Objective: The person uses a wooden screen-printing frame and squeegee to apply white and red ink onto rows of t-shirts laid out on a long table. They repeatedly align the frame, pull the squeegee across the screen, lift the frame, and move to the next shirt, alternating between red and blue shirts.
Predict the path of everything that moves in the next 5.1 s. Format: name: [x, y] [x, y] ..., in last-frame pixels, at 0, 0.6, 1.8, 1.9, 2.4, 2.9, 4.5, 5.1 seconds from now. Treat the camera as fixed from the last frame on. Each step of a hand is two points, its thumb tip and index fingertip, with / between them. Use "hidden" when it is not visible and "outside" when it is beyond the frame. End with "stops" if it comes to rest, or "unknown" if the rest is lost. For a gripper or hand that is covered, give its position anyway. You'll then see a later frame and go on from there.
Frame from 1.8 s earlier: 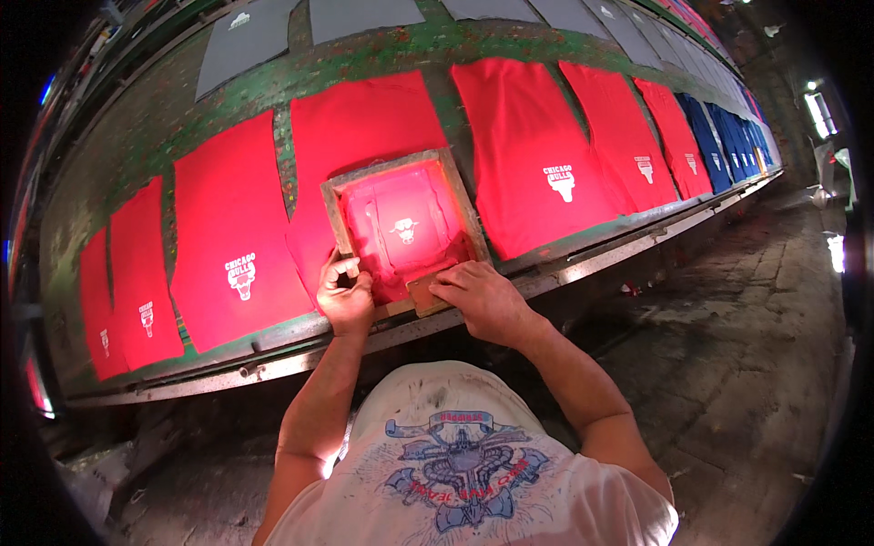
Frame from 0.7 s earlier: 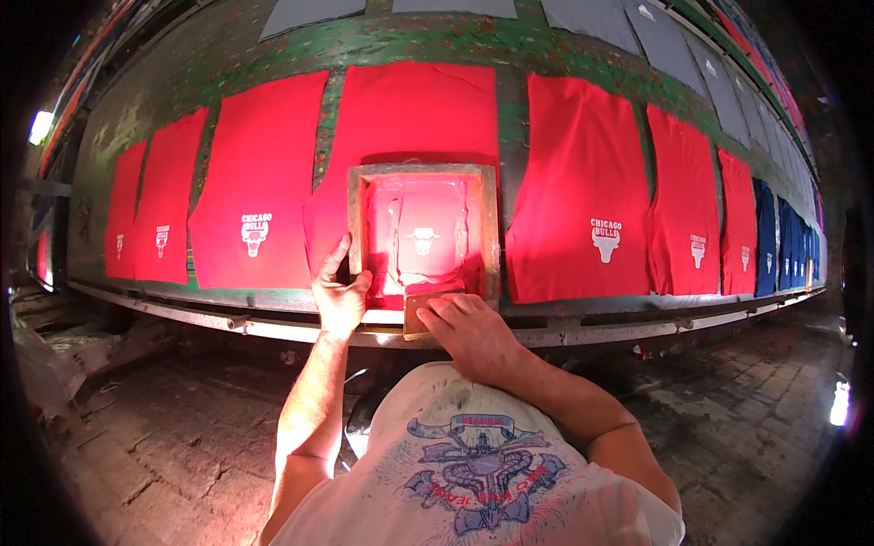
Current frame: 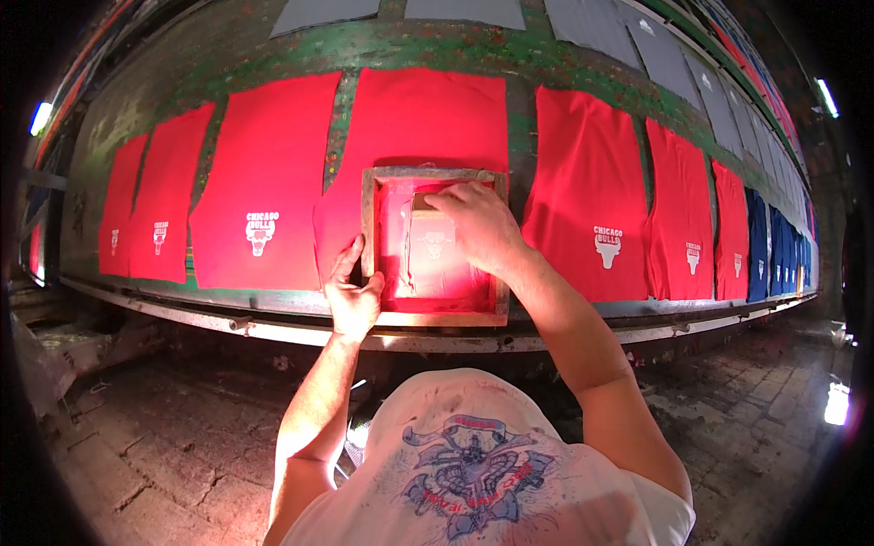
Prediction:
wooden screen-printing frame: [436, 247] [435, 246] [440, 242] [441, 242] [437, 248] [273, 226] [592, 255] [590, 255]
wooden squeegee: [437, 209] [436, 219] [434, 312] stops
left hand: [374, 275]/[361, 238] [374, 275]/[360, 239] [380, 272]/[364, 237] [379, 273]/[368, 239] [377, 281]/[365, 259] [227, 290]/[202, 275] [534, 276]/[520, 245] [536, 272]/[526, 242]
right hand: [462, 222]/[435, 198] [459, 236]/[435, 214] [412, 151]/[435, 152] [407, 147]/[435, 154] [403, 141]/[433, 138] [528, 114]/[525, 105] [633, 321]/[640, 289] [630, 319]/[640, 284]

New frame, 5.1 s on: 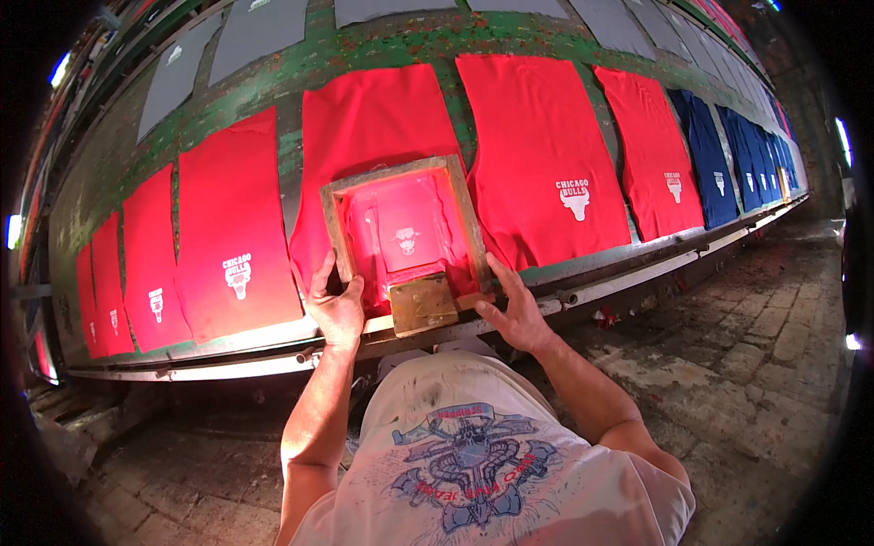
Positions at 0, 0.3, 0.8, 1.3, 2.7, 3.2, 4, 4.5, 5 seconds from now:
wooden squeegee: [422, 304] [422, 304] [416, 293] [419, 285] [420, 286] [408, 229] [418, 306] stops
right hand: [476, 304]/[492, 256] [465, 319]/[464, 282] [442, 319]/[418, 296] [444, 294]/[416, 275] [438, 299]/[413, 283] [430, 242]/[403, 228] [439, 331]/[425, 297] [545, 211]/[547, 178] [383, 175]/[384, 163]

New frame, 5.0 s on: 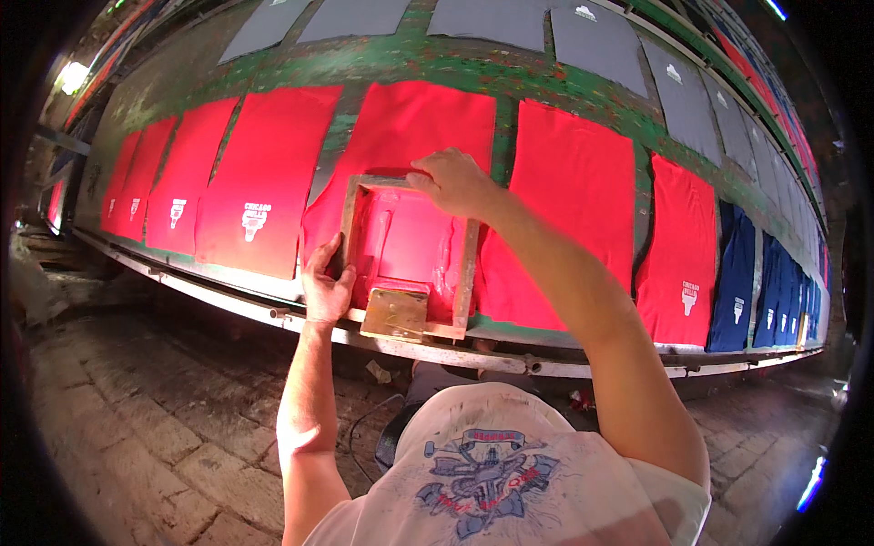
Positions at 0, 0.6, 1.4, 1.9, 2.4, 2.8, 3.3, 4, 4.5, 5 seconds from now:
wooden screen-printing frame: [408, 254] [412, 254] [394, 225] [567, 274] [570, 282] [571, 282] [570, 282] [557, 279] [574, 283] [574, 283]
wooden squeegee: [395, 313] [395, 313] [395, 313] [395, 313] [395, 313] [395, 313] [395, 313] [553, 325] [581, 344] [589, 254]
left hand: [350, 268]/[339, 237] [354, 276]/[344, 248] [324, 266]/[305, 238] [498, 292]/[494, 265] [513, 299]/[515, 280] [514, 297]/[516, 285] [512, 299]/[512, 284] [507, 298]/[504, 263] [523, 294]/[529, 266] [516, 289]/[531, 268]
right hand: [412, 184]/[419, 174] [395, 149]/[425, 158] [544, 241]/[569, 205] [616, 334]/[621, 299] [617, 340]/[623, 306] [617, 339]/[623, 307] [618, 335]/[628, 311] [582, 344]/[576, 322] [592, 361]/[584, 340] [598, 266]/[589, 250]

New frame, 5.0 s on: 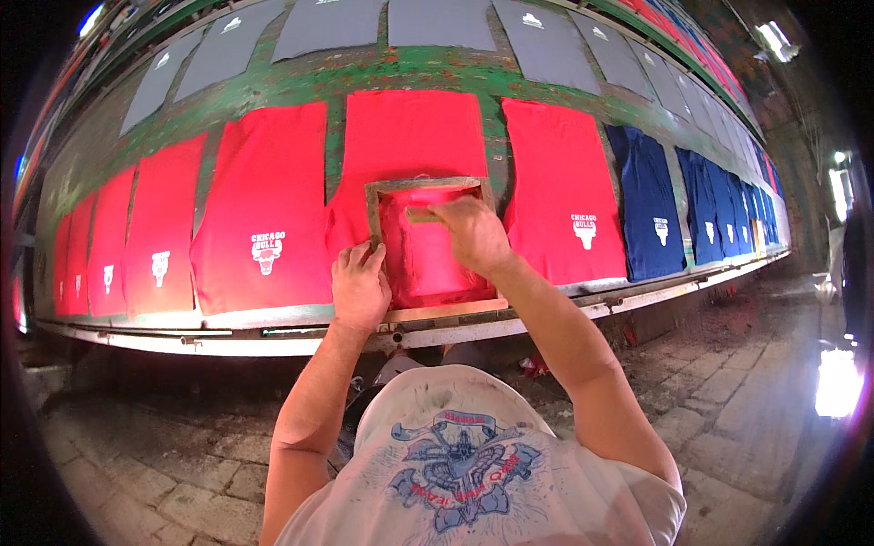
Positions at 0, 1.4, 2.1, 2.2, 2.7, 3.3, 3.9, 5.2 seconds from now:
wooden screen-printing frame: [433, 248] [434, 249] [422, 249] [420, 247] [432, 248] [431, 246] [424, 234] [568, 240]
wooden squeegee: [433, 214] [430, 224] [425, 310] [581, 288] stops
left hand: [374, 270]/[381, 245] [376, 271]/[378, 247] [369, 271]/[367, 250] [369, 270]/[366, 249] [382, 280]/[376, 254] [383, 284]/[381, 271] [368, 270]/[360, 259] [530, 264]/[532, 258]
right hand: [451, 225]/[436, 211] [455, 229]/[430, 218] [444, 332]/[430, 301] [444, 302]/[434, 266] [409, 182]/[416, 169] [396, 158]/[410, 165] [506, 237]/[495, 224] [617, 271]/[607, 263]

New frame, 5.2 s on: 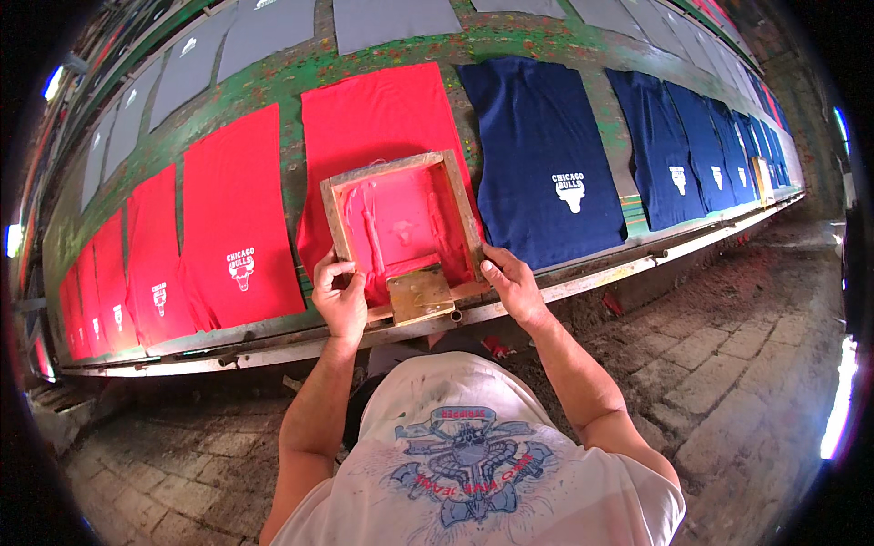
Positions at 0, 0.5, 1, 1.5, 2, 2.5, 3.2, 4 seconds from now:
wooden squeegee: [421, 293] [421, 293] [421, 293] [421, 293] [421, 293] [419, 293] [428, 286] [403, 210]
left hand: [359, 271]/[351, 267] [364, 271]/[354, 268] [366, 270]/[355, 266] [366, 271]/[356, 266] [364, 271]/[353, 264] [362, 272]/[350, 264] [370, 261]/[352, 241] [362, 263]/[354, 241]
right hand: [481, 264]/[483, 249] [486, 265]/[486, 247] [486, 266]/[488, 247] [486, 266]/[488, 248] [484, 268]/[487, 247] [445, 314]/[435, 284] [448, 301]/[423, 283] [419, 223]/[397, 205]

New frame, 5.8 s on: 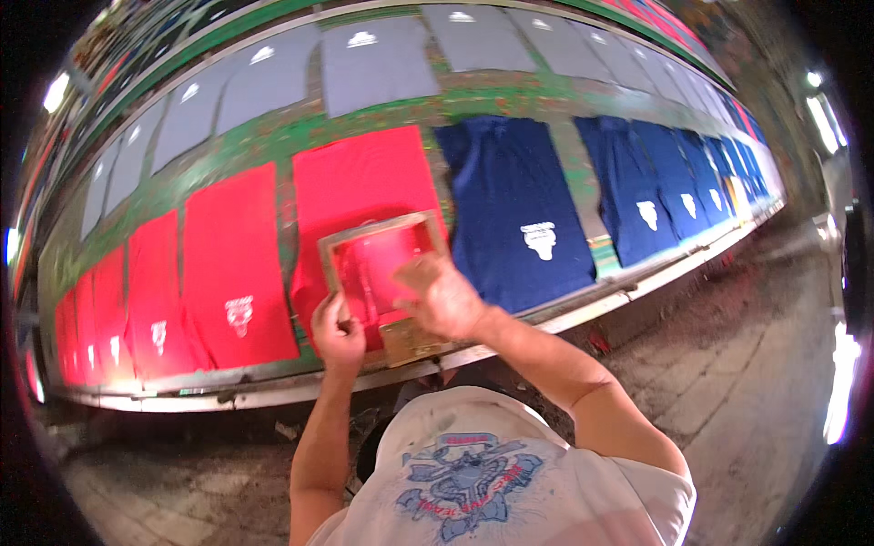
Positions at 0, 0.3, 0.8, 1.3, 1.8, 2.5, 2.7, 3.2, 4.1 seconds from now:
wooden screen-printing frame: [389, 284] [398, 285] [396, 286] [388, 268] [495, 240] [536, 245] stops
wooden squeegee: [412, 339] [412, 339] [412, 339] [412, 339] [412, 339] [412, 339] [412, 339] [412, 339] [564, 259]
left hand: [348, 317]/[340, 293] [356, 315]/[343, 290] [359, 322]/[355, 310] [343, 312]/[336, 301] [445, 282]/[439, 259] [495, 280]/[496, 270] [494, 280]/[495, 273] [493, 279]/[495, 274] [501, 277]/[507, 275]
right hand: [398, 310]/[394, 283] [358, 225]/[366, 207] [336, 206]/[366, 206] [463, 232]/[459, 215] [564, 291]/[560, 263] [596, 284]/[588, 265] [595, 284]/[588, 263] [597, 283]/[589, 262] [577, 270]/[567, 253]

